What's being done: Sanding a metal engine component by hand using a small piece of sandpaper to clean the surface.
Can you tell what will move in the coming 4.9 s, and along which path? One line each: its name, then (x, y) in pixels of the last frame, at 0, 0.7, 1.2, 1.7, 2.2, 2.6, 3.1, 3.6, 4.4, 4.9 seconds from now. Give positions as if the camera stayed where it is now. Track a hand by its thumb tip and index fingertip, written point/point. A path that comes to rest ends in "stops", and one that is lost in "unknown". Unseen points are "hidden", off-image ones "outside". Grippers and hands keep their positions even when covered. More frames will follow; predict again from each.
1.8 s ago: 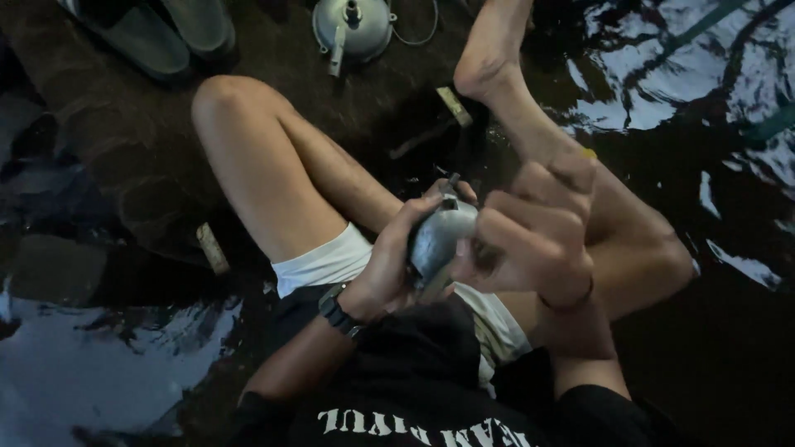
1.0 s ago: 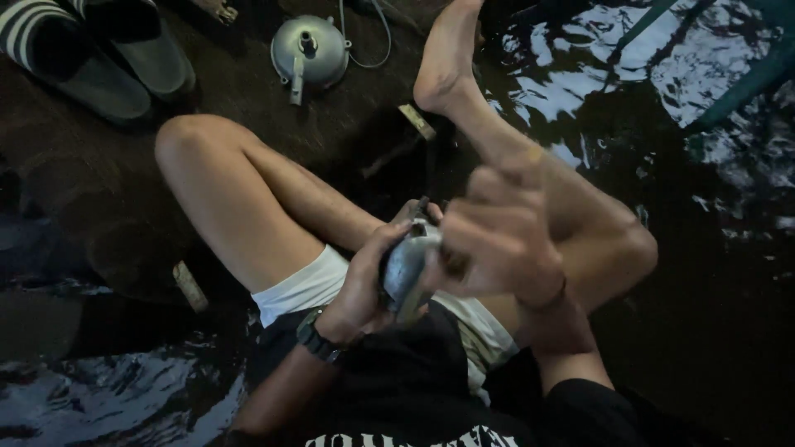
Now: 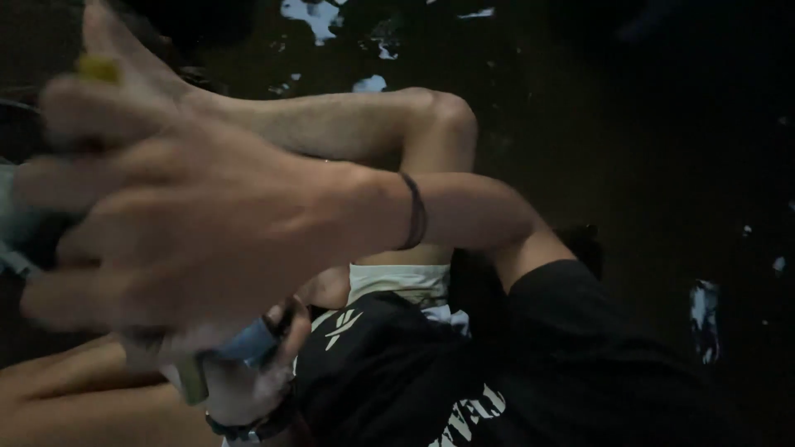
rounded gray metal engine component: (246, 341) (229, 363) (281, 350) (287, 316) (264, 315) (246, 325) (259, 323) (266, 335) (274, 349) (276, 348)
slim yellow-handled scraping tool: (147, 236) (181, 237) (206, 238) (260, 251) (256, 244) (273, 278) (287, 274) (280, 256) (302, 265) (279, 255)
left hand: (251, 215)/(319, 253) (237, 226)/(315, 263) (214, 315)/(279, 325) (234, 277)/(304, 299) (214, 277)/(280, 292) (189, 291)/(238, 264) (209, 287)/(262, 272) (211, 300)/(252, 268) (225, 316)/(273, 281) (231, 316)/(274, 280)
right hand: (81, 303)/(123, 300) (121, 370)/(157, 347) (134, 342)/(181, 304) (207, 304)/(240, 257) (216, 307)/(254, 263) (237, 324)/(267, 290) (257, 328)/(278, 293) (240, 293)/(284, 265) (243, 309)/(294, 286) (267, 310)/(278, 288)

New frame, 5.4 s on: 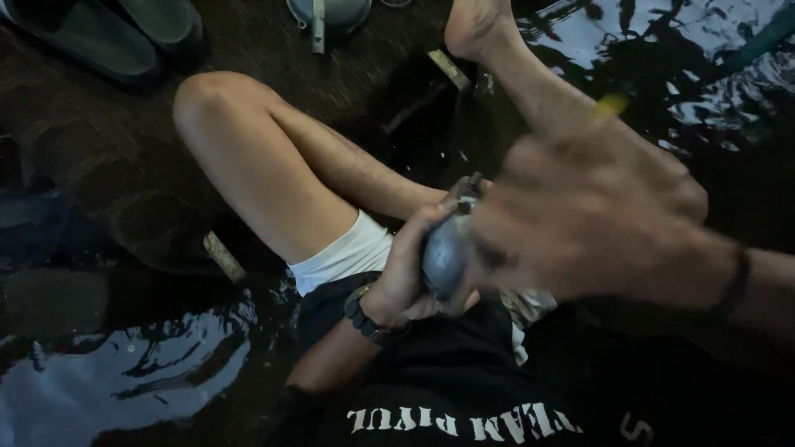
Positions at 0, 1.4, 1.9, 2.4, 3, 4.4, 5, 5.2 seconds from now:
slim yellow-handled scraping tool: (522, 217) (504, 234) (504, 240) (511, 231) (497, 246) (501, 226) (501, 228) (499, 234)
left hand: (449, 202)/(490, 211) (445, 203)/(477, 228) (447, 205)/(483, 218) (439, 203)/(476, 196) (442, 199)/(479, 200) (434, 202)/(480, 221) (443, 201)/(470, 211) (445, 201)/(470, 230)
right hand: (457, 235)/(498, 230) (441, 254)/(484, 243) (450, 262)/(481, 245) (456, 250)/(493, 233) (446, 269)/(488, 255) (455, 237)/(492, 228) (452, 236)/(481, 233) (514, 251)/(518, 247)

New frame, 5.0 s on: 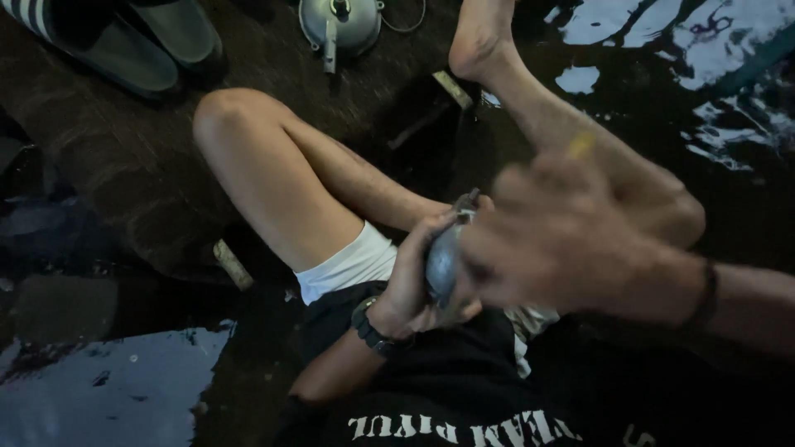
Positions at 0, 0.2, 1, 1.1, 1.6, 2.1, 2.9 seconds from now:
left hand: (448, 214)/(473, 224) (450, 214)/(473, 242) (454, 216)/(478, 258) (459, 215)/(484, 259) (460, 215)/(485, 241) (449, 211)/(482, 221) (440, 209)/(471, 234)
right hand: (456, 247)/(484, 244) (515, 260)/(519, 257) (458, 247)/(490, 227) (450, 238)/(485, 244) (445, 260)/(474, 248) (456, 264)/(483, 250) (455, 232)/(495, 228)

